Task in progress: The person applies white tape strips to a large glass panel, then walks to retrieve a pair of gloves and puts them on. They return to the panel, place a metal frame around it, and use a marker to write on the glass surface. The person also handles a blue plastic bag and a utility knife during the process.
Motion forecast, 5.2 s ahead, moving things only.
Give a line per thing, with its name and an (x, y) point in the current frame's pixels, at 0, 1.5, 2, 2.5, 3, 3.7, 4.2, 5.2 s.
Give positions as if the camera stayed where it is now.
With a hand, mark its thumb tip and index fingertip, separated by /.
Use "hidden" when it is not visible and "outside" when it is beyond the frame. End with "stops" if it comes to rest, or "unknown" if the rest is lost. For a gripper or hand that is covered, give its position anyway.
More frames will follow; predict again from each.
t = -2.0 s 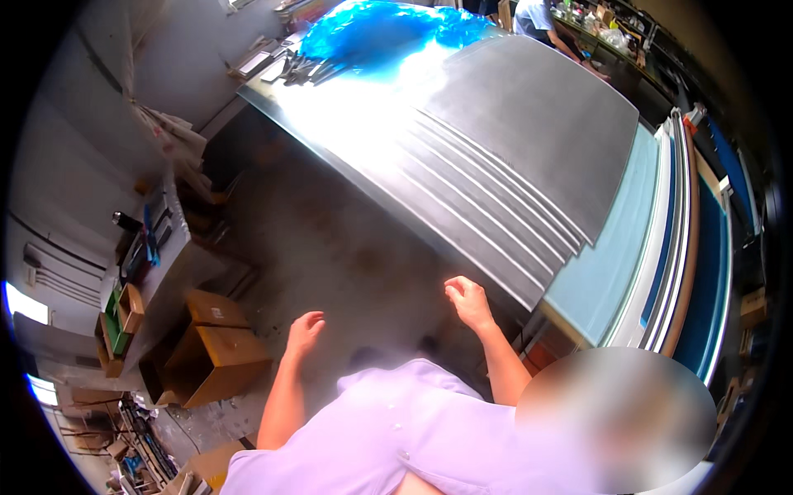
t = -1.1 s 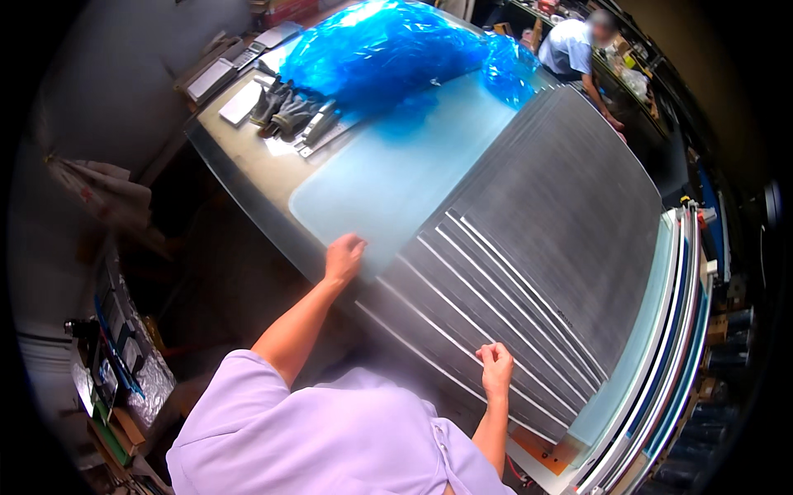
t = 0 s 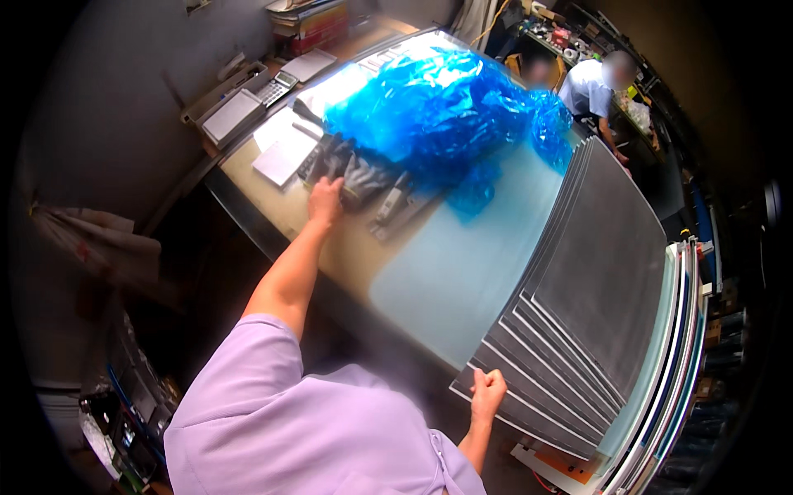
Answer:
grey work glove with yellow cuff: (353, 177) (448, 353) (419, 300) (282, 163) (250, 124) (265, 94) (263, 99) hidden
left hand: (335, 195)/(342, 180) (447, 342)/(445, 340) (433, 303)/(428, 298) (306, 194)/(307, 192) (254, 146)/(252, 152) (268, 131)/(265, 134) (262, 121)/(262, 131) (210, 169)/(209, 173)
right hand: (479, 369)/(486, 386) (484, 332)/(468, 339) (454, 314)/(438, 321) (314, 179)/(307, 175) (288, 142)/(300, 136) (286, 90)/(300, 86) (282, 106)/(292, 101) (327, 219)/(332, 218)

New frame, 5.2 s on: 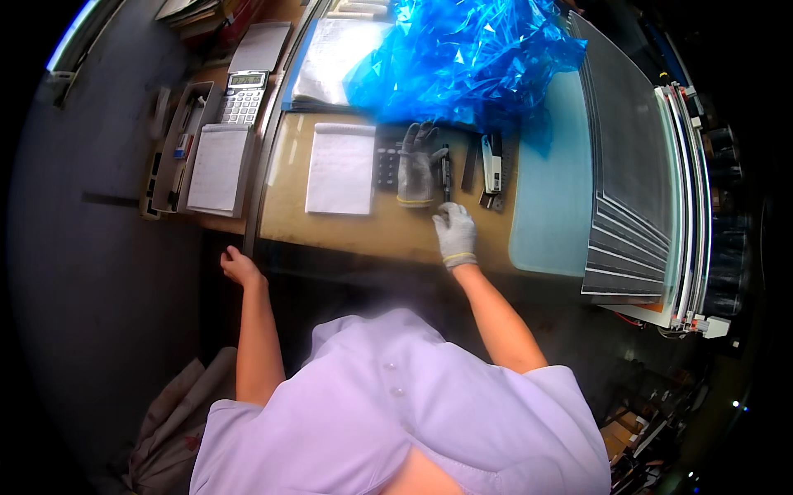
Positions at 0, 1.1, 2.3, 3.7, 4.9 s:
stack of large grey sheets: (626, 161) (626, 161) (626, 161) (626, 161) (631, 193)
grey work glove with yellow cuff: (419, 165) (456, 249) (440, 213) hidden hidden
left hand: (232, 242)/(229, 244) (430, 241)/(422, 240) (459, 247)/(477, 220) (622, 261)/(618, 256) (592, 210)/(597, 198)
right hand: (436, 218)/(439, 214) (493, 240)/(470, 234) (430, 255)/(438, 264) (611, 296)/(610, 296) (606, 200)/(606, 198)

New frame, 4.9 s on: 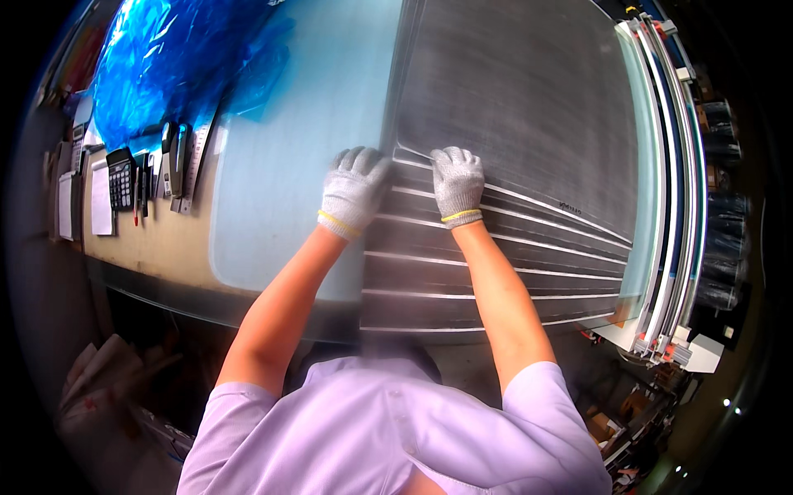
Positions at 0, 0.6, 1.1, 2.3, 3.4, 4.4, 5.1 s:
stack of large grey sheets: (508, 142) (511, 142) (498, 156) (501, 161) (500, 173) (493, 191) (493, 203)
left hand: (385, 183)/(390, 159) (388, 180)/(395, 162) (385, 202)/(391, 185) (379, 241)/(389, 218) (374, 275)/(380, 252) (377, 311)/(383, 285) (349, 340)/(353, 322)
right hand: (437, 159)/(437, 156) (452, 161)/(448, 149) (440, 188)/(436, 178) (452, 212)/(448, 202) (467, 248)/(462, 238) (474, 281)/(467, 268) (454, 313)/(453, 310)

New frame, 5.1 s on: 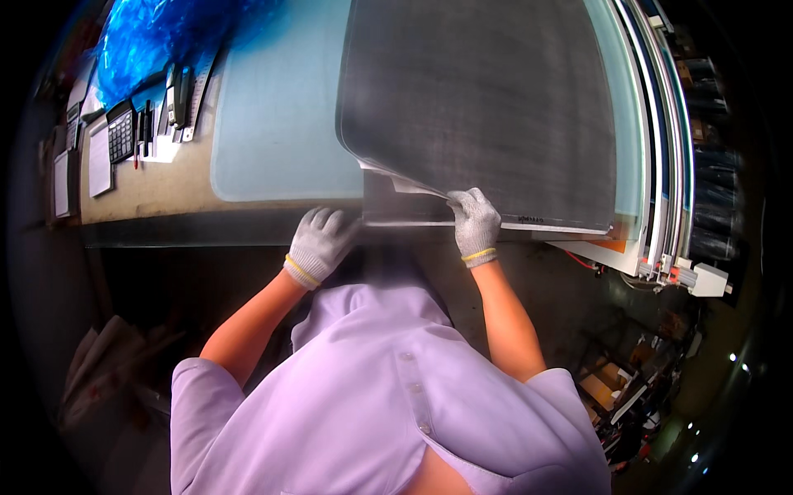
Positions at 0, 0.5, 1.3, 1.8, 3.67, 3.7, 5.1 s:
stack of large grey sheets: (477, 105) (532, 119) (585, 119) (561, 101) (570, 60) (574, 64) (544, 103)
left hand: (353, 244)/(356, 221) (413, 242)/(410, 212) (350, 190)/(355, 189) (351, 187)/(357, 192) (465, 142)/(458, 142) (462, 142)/(455, 142) (276, 163)/(273, 165)
right hand: (455, 198)/(454, 197) (429, 206)/(428, 204) (608, 205)/(602, 205) (581, 218)/(578, 214) (542, 152)/(526, 148) (542, 149)/(529, 147) (522, 200)/(513, 193)

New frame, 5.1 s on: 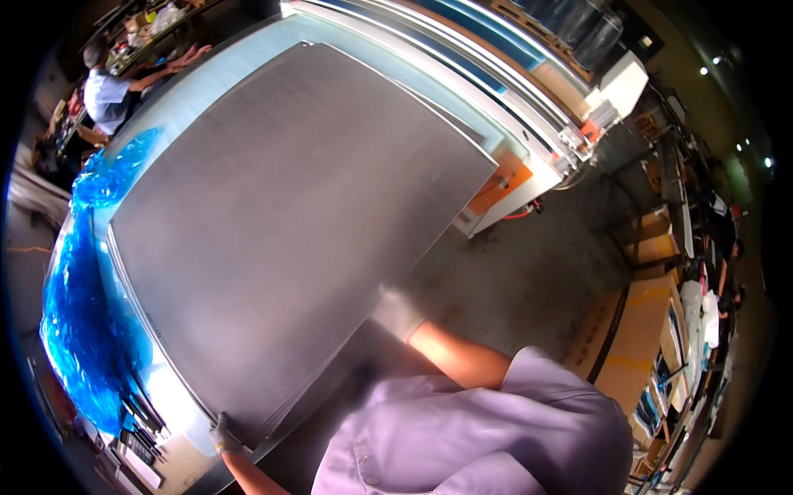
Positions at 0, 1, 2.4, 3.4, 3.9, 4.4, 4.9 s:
stack of large grey sheets: (291, 217) (295, 230) (252, 271) (236, 261) (192, 315) stops
black marker pen: (143, 439) (143, 439) (143, 439) (146, 428) (177, 455) (157, 482) outside
left hand: (221, 410)/(222, 411) (204, 406)/(207, 408) (245, 423)/(247, 423) (162, 431)/(162, 434) (201, 456)/(207, 451) (158, 490)/(162, 480) outside
right hand: (375, 285)/(369, 284) (368, 304)/(365, 305) (399, 281)/(398, 280) (359, 334)/(364, 330) (204, 439)/(180, 430) (156, 467)/(157, 466) (140, 488)/(146, 488)

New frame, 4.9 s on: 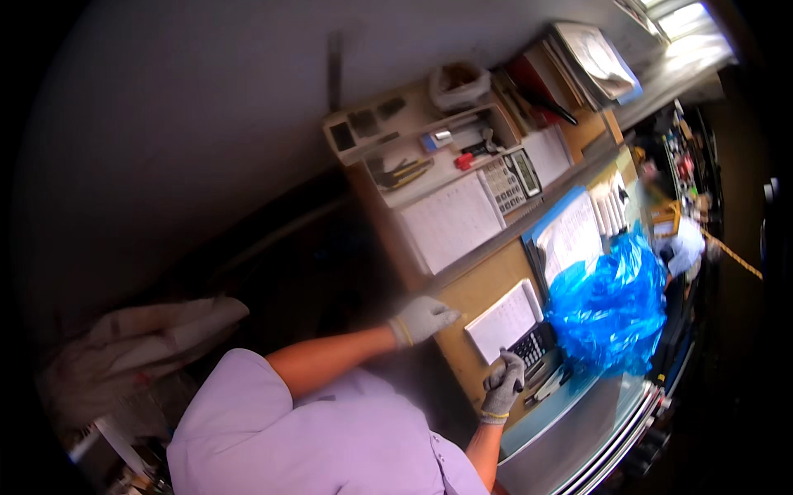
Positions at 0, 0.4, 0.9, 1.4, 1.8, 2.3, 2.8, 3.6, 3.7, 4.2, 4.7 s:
black marker pen: (511, 369) (509, 393) (521, 480) outside outside (515, 462) (500, 287) hidden hidden hidden hidden
long metal ruler: (514, 235) (514, 235) (514, 235) (514, 235) (514, 235) (514, 235) (514, 235) (514, 235) (514, 235) (536, 234) (507, 223)
left hand: (453, 315)/(442, 320) (459, 381)/(462, 371) (485, 460)/(480, 449) (484, 484)/(479, 475) (500, 484)/(494, 474) (491, 443)/(489, 432) (469, 272)/(456, 266) (397, 281)/(386, 280) (399, 279)/(389, 281) (396, 307)/(388, 311) (360, 325)/(350, 312)
right hand: (515, 362)/(503, 360) (496, 379)/(479, 378) (506, 456)/(492, 454) (499, 485)/(489, 488) (513, 477)/(504, 472) (506, 451)/(494, 446) (496, 448)/(485, 444) (494, 410)/(483, 407) (485, 387)/(475, 387) (449, 308)/(437, 305) (466, 236)/(455, 244)

